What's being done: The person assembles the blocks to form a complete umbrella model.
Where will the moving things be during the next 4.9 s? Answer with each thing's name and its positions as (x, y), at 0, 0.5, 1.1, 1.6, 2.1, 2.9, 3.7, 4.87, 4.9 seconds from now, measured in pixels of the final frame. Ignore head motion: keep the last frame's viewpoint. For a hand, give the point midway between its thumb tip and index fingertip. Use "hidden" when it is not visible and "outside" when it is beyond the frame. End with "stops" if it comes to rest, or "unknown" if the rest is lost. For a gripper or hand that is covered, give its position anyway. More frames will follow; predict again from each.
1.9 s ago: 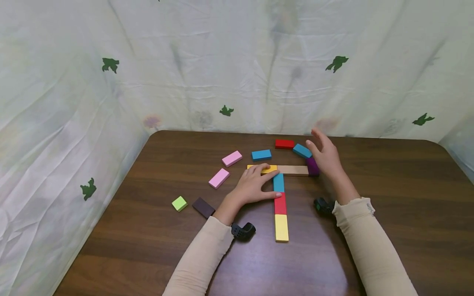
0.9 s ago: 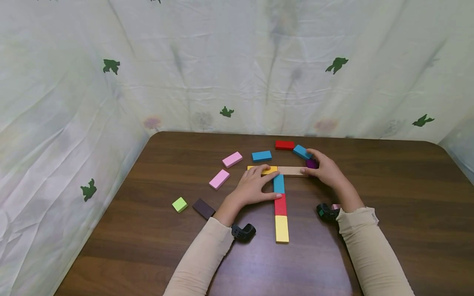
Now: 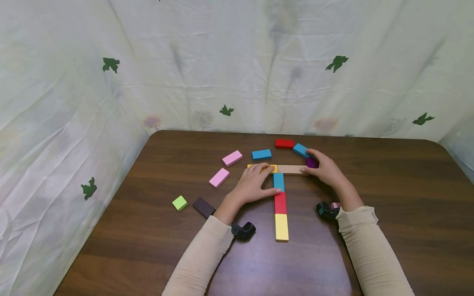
pink block: (219, 178) (219, 178) (219, 178) (219, 178) (219, 178) (220, 177) (224, 178) (238, 174) (238, 174)
left hand: (270, 178) (269, 169) (260, 159) (240, 157) (224, 161) (217, 173) (220, 179) (232, 173) (232, 173)

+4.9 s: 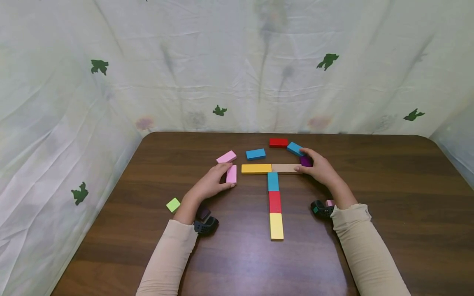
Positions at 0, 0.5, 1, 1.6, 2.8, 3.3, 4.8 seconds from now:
pink block: (232, 174) (233, 170) (234, 166) (235, 166) (237, 166) (237, 166) hidden
left hand: (226, 174) (228, 169) (229, 165) (230, 164) (231, 164) (231, 164) (248, 150)

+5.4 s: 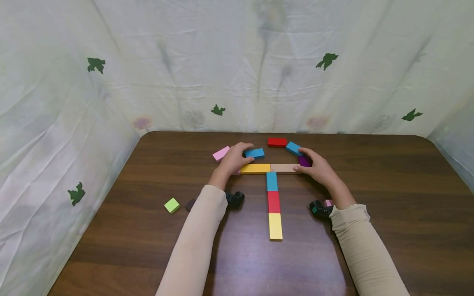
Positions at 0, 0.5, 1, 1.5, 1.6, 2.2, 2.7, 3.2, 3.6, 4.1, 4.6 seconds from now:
blue block: (255, 153) (253, 150) (247, 145) (246, 146) (246, 147) (246, 148) (246, 148) (247, 148) (246, 148) stops
pink block: (221, 153) (221, 153) (221, 153) (221, 153) (221, 153) (221, 153) (221, 153) (221, 153) (214, 155) (211, 155) (216, 154)
left hand: (248, 152) (246, 149) (239, 146) (239, 146) stops

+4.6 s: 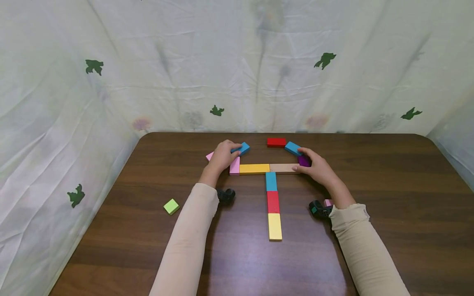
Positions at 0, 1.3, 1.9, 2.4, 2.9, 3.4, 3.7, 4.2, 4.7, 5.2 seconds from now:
pink block: (210, 156) (210, 156) (217, 154) (216, 154) (219, 150) (228, 144) (237, 140) (248, 140) (257, 142) (259, 141)
left hand: (235, 148) (216, 145) (213, 151) (212, 153) (214, 149) (223, 143) (231, 140) (243, 141) (251, 141) (253, 141)

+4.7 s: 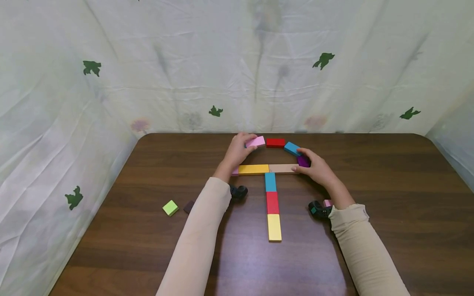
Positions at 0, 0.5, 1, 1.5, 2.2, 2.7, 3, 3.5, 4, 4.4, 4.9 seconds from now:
left hand: (250, 142) (252, 141) (253, 141) (253, 142) (252, 143) (249, 143) (248, 143) (248, 143) (241, 135) (231, 131) (217, 142)

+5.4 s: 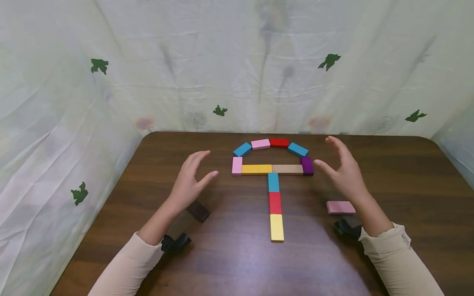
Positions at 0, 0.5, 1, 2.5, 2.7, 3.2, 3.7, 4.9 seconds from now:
dark brown block: (199, 211) (199, 211) (199, 211) (200, 208) (201, 209) (203, 210) (211, 214) (235, 235)
pink block: (341, 207) (341, 207) (341, 207) (342, 207) (343, 207) (342, 206) (332, 209) (294, 249)
left hand: (207, 163) (193, 184) (192, 199) (196, 207) unknown
right hand: (314, 150) (330, 172) (339, 193) (334, 202) (335, 203) (334, 205) (322, 209) (284, 250)

